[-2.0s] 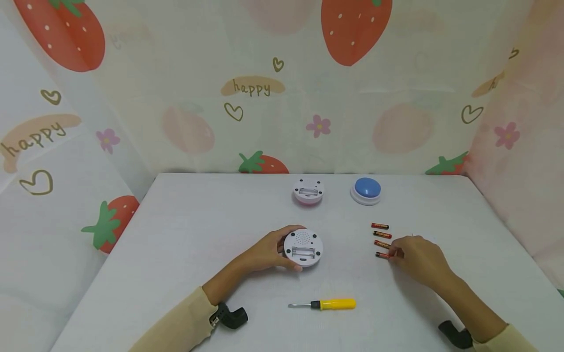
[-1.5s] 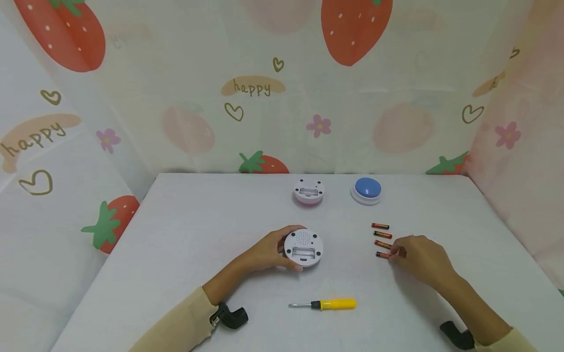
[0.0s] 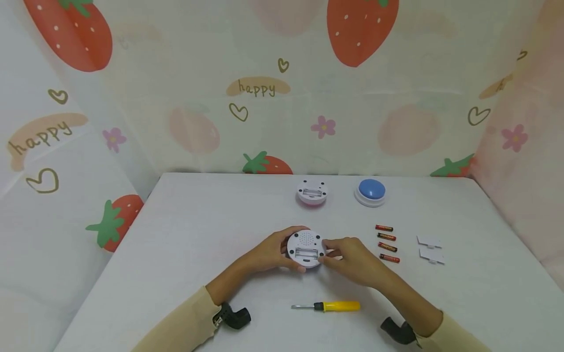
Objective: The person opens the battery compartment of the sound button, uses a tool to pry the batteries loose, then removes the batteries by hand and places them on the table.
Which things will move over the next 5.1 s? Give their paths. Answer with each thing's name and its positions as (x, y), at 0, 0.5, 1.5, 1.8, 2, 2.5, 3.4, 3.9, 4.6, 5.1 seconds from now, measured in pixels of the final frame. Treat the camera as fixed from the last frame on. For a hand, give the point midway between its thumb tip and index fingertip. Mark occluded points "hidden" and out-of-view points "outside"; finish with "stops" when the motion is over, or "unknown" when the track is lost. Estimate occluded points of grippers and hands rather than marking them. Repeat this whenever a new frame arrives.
white and lavender-blue sound button: (307, 248) (304, 241) (274, 203) (268, 197) stops
left hand: (303, 243) (299, 237) (272, 201) (265, 194) (264, 194) (262, 193) (325, 184) (351, 191) (356, 196) (357, 196)
right hand: (314, 247) (310, 238) (281, 205) (272, 200) (271, 199) (276, 199) (344, 183) (366, 185) (367, 191) (370, 190)

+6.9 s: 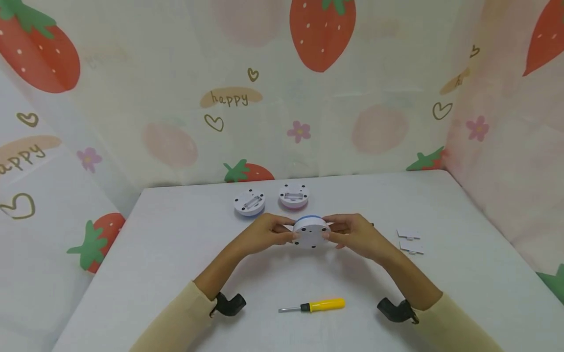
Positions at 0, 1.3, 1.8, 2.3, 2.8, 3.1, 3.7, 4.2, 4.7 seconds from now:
white sound button with blue top: (310, 232) (297, 250) (296, 251) (295, 251) stops
white battery cover: (311, 240) (299, 256) (297, 257) (296, 257) (296, 260) (293, 261) stops
left hand: (295, 226) (288, 246) (290, 246) (291, 247) stops
right hand: (315, 224) (305, 258) (303, 260) (301, 263) (302, 247) (295, 254) (294, 259) (298, 265) (300, 265)

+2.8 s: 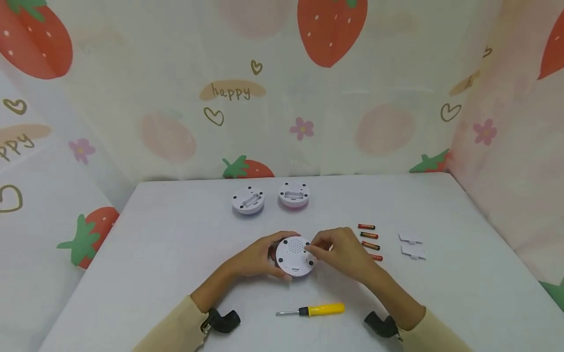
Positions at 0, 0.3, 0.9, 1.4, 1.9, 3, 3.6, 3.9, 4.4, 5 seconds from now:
right hand: (302, 249) (295, 256) (293, 261) (298, 267) (299, 267) (294, 262) stops

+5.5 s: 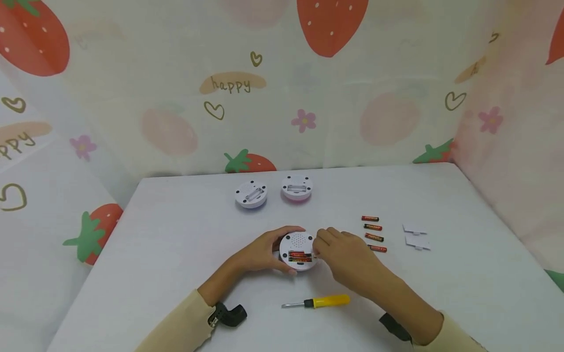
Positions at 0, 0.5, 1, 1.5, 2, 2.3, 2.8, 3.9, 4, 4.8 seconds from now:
white battery cover: (311, 247) (362, 245) (400, 252) (412, 256) (414, 260) (414, 259) hidden (419, 260) stops
yellow-handled screwdriver: (317, 302) (317, 302) (317, 302) (317, 302) (317, 302) (317, 302) (317, 302) (315, 302) (315, 302) (321, 266)
right hand: (315, 249) (361, 245) (393, 253) (408, 259) (411, 262) (410, 262) (385, 262) (313, 298) (314, 298) (317, 265)

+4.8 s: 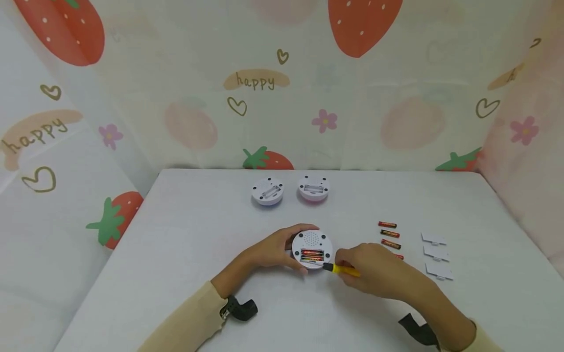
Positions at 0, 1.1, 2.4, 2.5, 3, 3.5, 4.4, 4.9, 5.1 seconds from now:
yellow-handled screwdriver: (337, 269) (350, 247) (350, 245) (350, 245) (351, 245) (351, 246) (351, 247) (348, 249) (347, 251)
right hand: (332, 267) (344, 245) (344, 240) (345, 240) (346, 241) (347, 242) (345, 243) (341, 247) (341, 248)

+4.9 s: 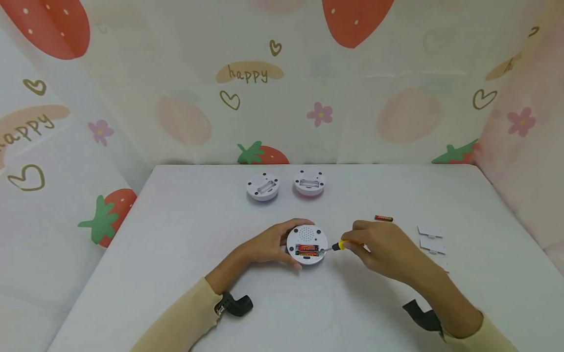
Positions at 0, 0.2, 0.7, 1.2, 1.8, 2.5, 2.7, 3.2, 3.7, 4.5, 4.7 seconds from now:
right hand: (337, 242) (337, 243) (338, 246) (337, 247) (334, 248) (332, 247) (328, 249) (331, 251) (330, 253) (332, 248) (332, 247)

